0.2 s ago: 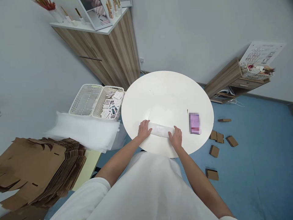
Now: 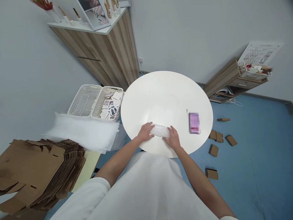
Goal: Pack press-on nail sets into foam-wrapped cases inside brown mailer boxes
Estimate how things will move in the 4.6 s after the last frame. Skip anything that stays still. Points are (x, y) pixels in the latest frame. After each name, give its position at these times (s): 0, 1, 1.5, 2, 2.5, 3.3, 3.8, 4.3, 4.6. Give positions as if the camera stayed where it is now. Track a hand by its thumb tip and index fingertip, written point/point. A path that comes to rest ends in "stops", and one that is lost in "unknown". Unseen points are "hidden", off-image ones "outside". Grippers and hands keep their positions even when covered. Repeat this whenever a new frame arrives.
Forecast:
white foam-wrapped nail case: (160, 131) (159, 137) (160, 130) (164, 128) (160, 129) (157, 126) (156, 127) (161, 126) (161, 127)
left hand: (153, 135)/(155, 126) (155, 140)/(157, 136) (155, 125)/(154, 125) (159, 132)/(161, 124) (159, 141)/(163, 132) (154, 137)/(150, 128) (151, 129)/(143, 126) (158, 135)/(158, 132) (160, 139)/(163, 136)
right hand: (164, 137)/(168, 128) (163, 144)/(164, 136) (166, 130)/(166, 132) (174, 132)/(180, 129) (166, 133)/(168, 129) (161, 138)/(162, 130) (160, 138)/(162, 129) (161, 136)/(161, 129) (163, 134)/(161, 129)

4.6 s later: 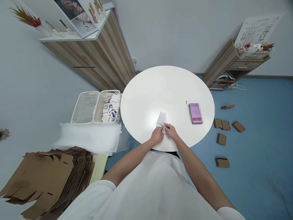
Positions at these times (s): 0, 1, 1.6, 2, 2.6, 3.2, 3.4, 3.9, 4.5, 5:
white foam-wrapped nail case: (162, 122) (162, 122) (162, 130) (162, 126) (161, 125) (163, 125) (162, 125) (145, 117) (127, 107) (126, 106)
left hand: (162, 134)/(165, 130) (162, 130)/(163, 121) (161, 138)/(162, 129) (159, 127)/(157, 126) (160, 126)/(157, 126) (159, 129)/(157, 128) (159, 129)/(157, 127) (143, 123)/(141, 120) (128, 116)/(125, 109) (129, 116)/(125, 110)
right hand: (165, 128)/(162, 124) (164, 134)/(163, 123) (165, 136)/(162, 132) (164, 124)/(165, 127) (166, 131)/(164, 126) (167, 133)/(166, 125) (166, 133)/(165, 125) (148, 124)/(148, 119) (130, 114)/(131, 108) (128, 114)/(129, 107)

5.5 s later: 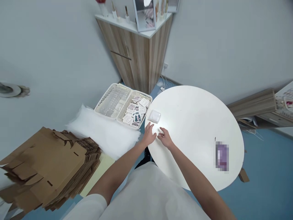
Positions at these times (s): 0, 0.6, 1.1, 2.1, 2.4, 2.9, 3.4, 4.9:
brown cardboard mailer box: (43, 165) (43, 165) (43, 165) (43, 165) (43, 165) (43, 165) (53, 163) (45, 165)
left hand: (155, 134)/(154, 125) (157, 156)/(155, 143) (153, 171)/(149, 156) (81, 197)/(83, 196) (81, 191)/(82, 193) (80, 175)/(80, 168) (69, 183)/(68, 177) (44, 192)/(46, 194)
right hand: (158, 136)/(160, 128) (162, 153)/(162, 141) (156, 160)/(155, 148) (114, 164)/(114, 154) (109, 165)/(109, 157) (97, 165)/(98, 156) (89, 161)/(88, 153) (69, 153)/(76, 145)

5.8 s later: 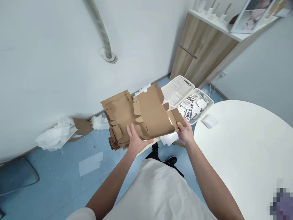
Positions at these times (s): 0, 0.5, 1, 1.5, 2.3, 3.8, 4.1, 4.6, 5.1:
brown cardboard mailer box: (154, 114) (205, 134) (248, 171) (250, 172) (238, 164) (241, 168) (240, 166) (235, 163) (236, 164)
left hand: (152, 141)/(132, 124) (189, 158)/(176, 133) (224, 176)/(223, 154) (227, 175)/(231, 157) (221, 171)/(220, 155) (220, 171)/(235, 161) (220, 171)/(235, 161) (214, 161)/(208, 146) (217, 158)/(215, 156)
right hand: (178, 123)/(179, 116) (236, 163)/(234, 155) (280, 210)/(274, 201) (266, 207)/(265, 202) (249, 187)/(248, 184) (259, 181)/(255, 173) (236, 188)/(250, 174) (232, 184)/(243, 171) (230, 184)/(241, 170)

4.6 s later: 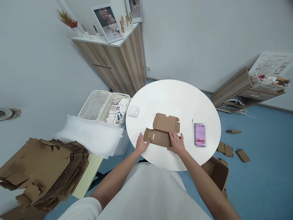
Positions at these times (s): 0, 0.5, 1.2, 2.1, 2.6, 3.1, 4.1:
left hand: (149, 141)/(141, 133) (148, 138)/(149, 136) (148, 139)/(150, 139) (153, 145)/(153, 141) (148, 147)/(152, 141) (149, 140)/(151, 136) (153, 150)/(155, 132)
right hand: (169, 148)/(169, 133) (168, 149)/(168, 133) (167, 151)/(167, 134) (164, 155)/(164, 137) (164, 156)/(164, 138) (164, 156)/(163, 137) (177, 149)/(186, 142)

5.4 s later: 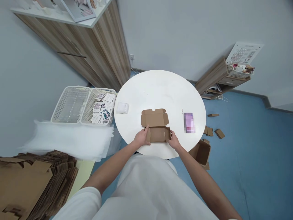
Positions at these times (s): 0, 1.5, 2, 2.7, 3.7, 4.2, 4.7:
brown cardboard mailer box: (156, 126) (157, 126) (157, 127) (163, 122) stops
left hand: (150, 145)/(148, 126) (146, 135)/(142, 123) (145, 137)/(146, 133) (155, 132)/(151, 126) (121, 120)/(117, 114) (121, 114)/(118, 107) (118, 116)/(122, 109)
right hand: (167, 140)/(170, 130) (167, 140)/(166, 130) (166, 140)/(166, 131) (171, 133)/(173, 126) (135, 125)/(136, 119) (123, 113)/(128, 107) (124, 116)/(127, 108)

